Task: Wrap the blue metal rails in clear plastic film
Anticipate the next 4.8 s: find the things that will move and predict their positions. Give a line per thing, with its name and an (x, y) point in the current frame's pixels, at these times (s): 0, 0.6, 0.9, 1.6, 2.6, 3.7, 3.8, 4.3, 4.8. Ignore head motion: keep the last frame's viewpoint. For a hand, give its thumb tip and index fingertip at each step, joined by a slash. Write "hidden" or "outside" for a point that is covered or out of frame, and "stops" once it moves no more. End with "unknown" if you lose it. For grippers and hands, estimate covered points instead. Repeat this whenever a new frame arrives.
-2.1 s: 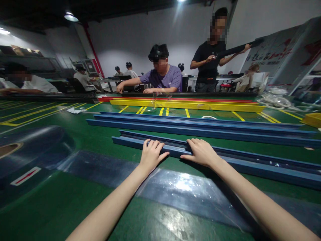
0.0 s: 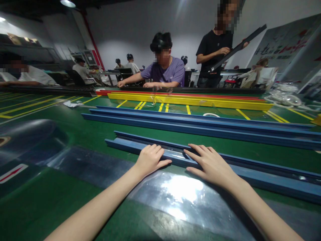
blue metal channel rail: (213, 164) (213, 164) (213, 164) (209, 164) (193, 161) (192, 159) (190, 159) (187, 159) (187, 159)
left hand: (171, 160)/(160, 157) (171, 161)/(161, 157) (171, 161)/(161, 156) (162, 158)/(156, 152) (150, 155)/(144, 150) (135, 151)/(127, 148) (135, 151)/(128, 148) (128, 148)/(122, 146) (128, 148)/(123, 146)
right hand: (188, 168)/(184, 151) (188, 167)/(184, 151) (188, 167)/(184, 152) (189, 165)/(184, 152) (159, 157)/(160, 156) (154, 156)/(155, 156) (151, 155)/(152, 155) (139, 153)/(141, 152) (131, 151)/(135, 151)

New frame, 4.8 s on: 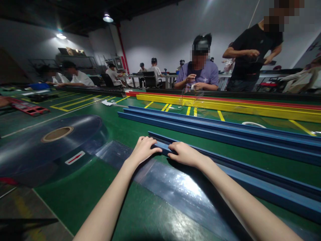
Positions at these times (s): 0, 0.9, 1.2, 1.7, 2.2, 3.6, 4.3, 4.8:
blue metal channel rail: (236, 176) (243, 179) (253, 181) (280, 189) (288, 195) (245, 168) (237, 153) (236, 149)
left hand: (162, 150)/(157, 147) (162, 149)/(156, 148) (161, 149)/(157, 146) (219, 175)/(217, 155) (273, 191)/(245, 166) (220, 154)/(214, 149) (214, 142)/(212, 136) (212, 138)/(210, 132)
right hand: (168, 154)/(170, 155) (209, 166)/(202, 155) (269, 189)/(257, 165) (293, 203)/(291, 179) (275, 198)/(274, 175) (250, 177)/(252, 159) (242, 160)/(241, 141) (238, 154)/(239, 136)

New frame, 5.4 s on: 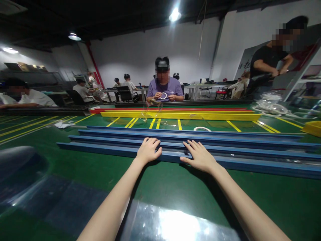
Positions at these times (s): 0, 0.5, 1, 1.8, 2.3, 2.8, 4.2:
blue metal channel rail: (182, 133) (182, 133) (182, 133) (182, 133) (183, 131) (197, 136) (185, 185)
left hand: (161, 148)/(161, 144) (161, 147)/(161, 144) (167, 137)/(166, 131) (178, 133)/(172, 131) (178, 134)/(173, 126) (188, 144)/(183, 126) (172, 187)/(165, 163)
right hand: (181, 159)/(184, 143) (180, 159)/(184, 143) (190, 142)/(190, 135) (190, 135)/(194, 132) (189, 136)/(195, 127) (212, 146)/(220, 128) (196, 196)/(207, 176)

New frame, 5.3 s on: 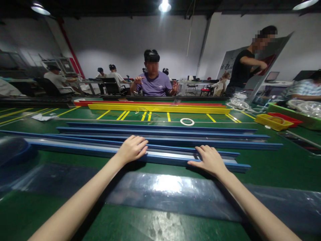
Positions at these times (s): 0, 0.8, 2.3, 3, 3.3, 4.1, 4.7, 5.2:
blue metal channel rail: (135, 151) (115, 150) (107, 149) stops
clear plastic film strip: (173, 193) (173, 193) (178, 195) (176, 197) (176, 196) (168, 164) (145, 149) (139, 151)
left hand: (146, 147)/(148, 144) (159, 152)/(159, 147) (171, 188)/(167, 175) (162, 216)/(170, 176) (162, 210)/(168, 173) (124, 153)/(125, 156) (113, 132)/(110, 136) (124, 145)/(120, 141)
right hand: (189, 161)/(195, 151) (194, 165)/(194, 150) (188, 192)/(191, 182) (188, 208)/(186, 181) (186, 204)/(184, 178) (202, 162)/(200, 160) (190, 169)/(188, 152) (186, 172)/(183, 157)

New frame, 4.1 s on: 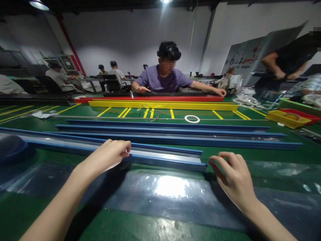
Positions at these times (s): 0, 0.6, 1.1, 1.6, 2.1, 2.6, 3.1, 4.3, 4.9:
blue metal channel rail: (106, 149) (106, 149) (106, 149) (106, 149) (106, 149) (106, 149) (106, 149) (105, 145) (116, 143)
clear plastic film strip: (173, 164) (147, 148) (142, 150) (141, 151) (138, 150) (137, 151) (137, 151) (129, 144) (132, 145)
left hand: (126, 153)/(127, 156) (113, 130)/(110, 134) (125, 144)/(122, 139) unknown
right hand: (214, 164)/(210, 161) (198, 171)/(197, 152) (194, 174)/(190, 157) (195, 174)/(190, 157) (201, 170)/(198, 158) (195, 175)/(189, 160) (203, 169)/(200, 164) (203, 158)/(201, 152) (203, 167)/(195, 155)

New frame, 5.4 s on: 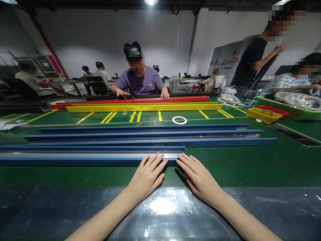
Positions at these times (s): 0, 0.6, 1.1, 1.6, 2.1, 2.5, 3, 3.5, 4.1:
left hand: (163, 173)/(168, 160) (162, 170)/(165, 158) (161, 169)/(163, 157) (161, 169)/(162, 158) (160, 168)/(163, 158) (158, 168)/(161, 158) (160, 172)/(165, 161) (159, 170)/(164, 160) (157, 168)/(161, 158)

